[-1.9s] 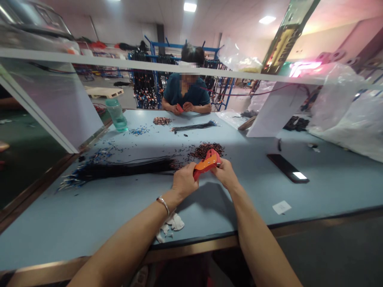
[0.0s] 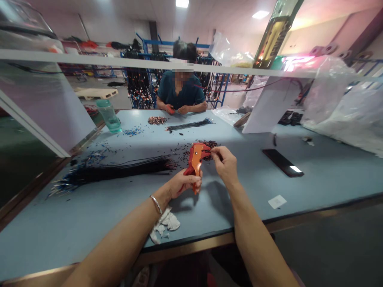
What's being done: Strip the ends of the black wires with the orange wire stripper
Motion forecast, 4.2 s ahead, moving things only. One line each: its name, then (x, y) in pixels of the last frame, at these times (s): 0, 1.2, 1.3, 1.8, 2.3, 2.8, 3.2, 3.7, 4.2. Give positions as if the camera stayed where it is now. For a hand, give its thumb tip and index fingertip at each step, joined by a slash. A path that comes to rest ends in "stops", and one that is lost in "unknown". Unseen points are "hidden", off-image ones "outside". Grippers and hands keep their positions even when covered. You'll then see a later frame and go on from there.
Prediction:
orange wire stripper: (196, 163) (196, 162) (196, 162) (196, 162) (196, 162) (196, 163) (193, 161) (188, 156) (206, 169)
left hand: (200, 179)/(201, 176) (200, 178)/(200, 177) (200, 179)/(200, 178) (201, 180)/(198, 178) (202, 179)/(198, 178) (203, 178)/(197, 180) (201, 175)/(195, 178) (200, 171)/(196, 168) (196, 179)/(199, 167)
right hand: (213, 152)/(210, 153) (213, 154)/(210, 155) (213, 154)/(210, 155) (213, 154)/(209, 155) (213, 154)/(209, 155) (213, 154)/(209, 154) (214, 153)/(210, 153) (211, 154)/(209, 155) (205, 160)/(204, 161)

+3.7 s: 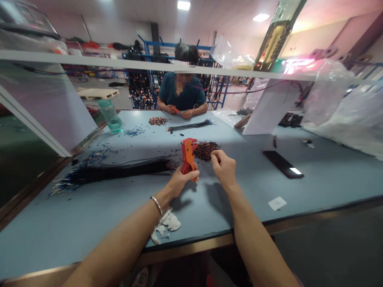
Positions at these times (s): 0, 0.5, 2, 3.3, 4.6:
orange wire stripper: (189, 157) (207, 170) (202, 164) (197, 163) (197, 164)
left hand: (201, 172)/(197, 169) (197, 180)/(200, 168) (194, 176)/(193, 172) (201, 181)/(202, 178) (200, 181)/(203, 179)
right hand: (212, 155)/(210, 156) (206, 161)/(205, 161) (201, 164)/(201, 164) (214, 153)/(211, 153) (214, 155)/(210, 155)

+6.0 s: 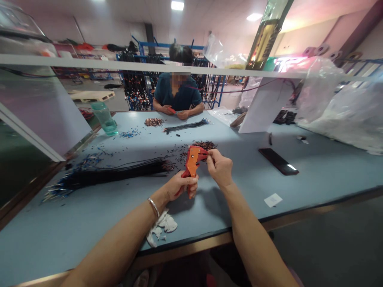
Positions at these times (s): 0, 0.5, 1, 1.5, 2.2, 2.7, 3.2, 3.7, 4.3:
orange wire stripper: (192, 164) (192, 164) (185, 160) (188, 161) (185, 159) (191, 163) (200, 166) stops
short black wire piece: (206, 154) (206, 153) (204, 155) (202, 156) (202, 157) (200, 159) hidden hidden hidden
left hand: (198, 181)/(194, 182) (200, 179)/(192, 183) (195, 171)/(190, 174) (196, 175)/(197, 174) (195, 174)/(196, 170) (196, 177)/(194, 171) (190, 177)/(191, 166) (190, 177)/(190, 166) (191, 177)/(191, 170)
right hand: (209, 155)/(206, 155) (209, 155)/(206, 155) (210, 154)/(208, 154) (204, 156)/(202, 157) (205, 158)/(202, 160) (201, 159)/(200, 162) (201, 166)/(199, 164) stops

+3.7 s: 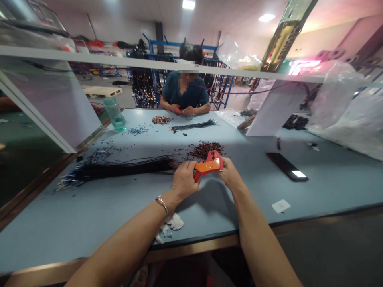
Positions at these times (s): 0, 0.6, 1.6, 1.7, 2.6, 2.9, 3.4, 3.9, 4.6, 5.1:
orange wire stripper: (208, 166) (207, 166) (205, 165) (206, 165) (196, 162) (200, 163) stops
left hand: (196, 177)/(197, 165) (198, 176)/(197, 169) (199, 175)/(196, 175) (200, 175)/(196, 176) (201, 176)/(202, 175) (203, 180)/(204, 179) (204, 180)/(205, 179) (204, 182)/(205, 180) (205, 180)/(200, 182) (208, 178)/(198, 181)
right hand: (207, 166)/(206, 165) (207, 167)/(203, 164) (205, 165)/(204, 166) (205, 165)/(204, 166) (212, 157)/(212, 157) (217, 154)/(215, 155) (218, 153)/(215, 154) (218, 153)/(215, 155) (218, 154)/(215, 155) (216, 155)/(213, 156)

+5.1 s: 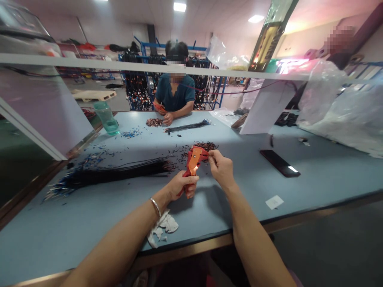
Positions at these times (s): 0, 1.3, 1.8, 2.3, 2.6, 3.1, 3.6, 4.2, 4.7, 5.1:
orange wire stripper: (193, 164) (187, 161) (187, 158) (194, 162) (202, 167) (202, 167) (201, 166) (200, 165) stops
left hand: (201, 179)/(192, 182) (193, 170)/(195, 174) (196, 174)/(194, 168) (193, 175)/(193, 167) (192, 178)/(193, 167) (191, 177)/(192, 166) (191, 177)/(192, 166) (191, 178)/(191, 173) stops
right hand: (210, 156)/(207, 156) (213, 155)/(211, 155) (209, 157)/(207, 158) (205, 158)/(203, 159) (203, 161)/(204, 161) (205, 168)/(203, 166) (205, 168)/(203, 167) (205, 169)/(203, 170) (201, 167)/(201, 169) (200, 166)/(203, 169)

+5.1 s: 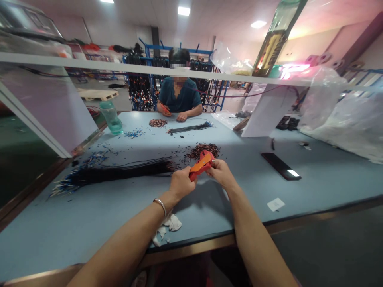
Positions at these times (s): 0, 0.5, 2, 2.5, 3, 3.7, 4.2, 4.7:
orange wire stripper: (201, 165) (192, 162) (197, 166) stops
left hand: (194, 176)/(192, 175) (198, 176)/(198, 175) (197, 181)/(203, 181) (198, 181)/(200, 183) stops
right hand: (204, 167)/(206, 170) (210, 159)/(207, 157) (213, 156)/(209, 159) stops

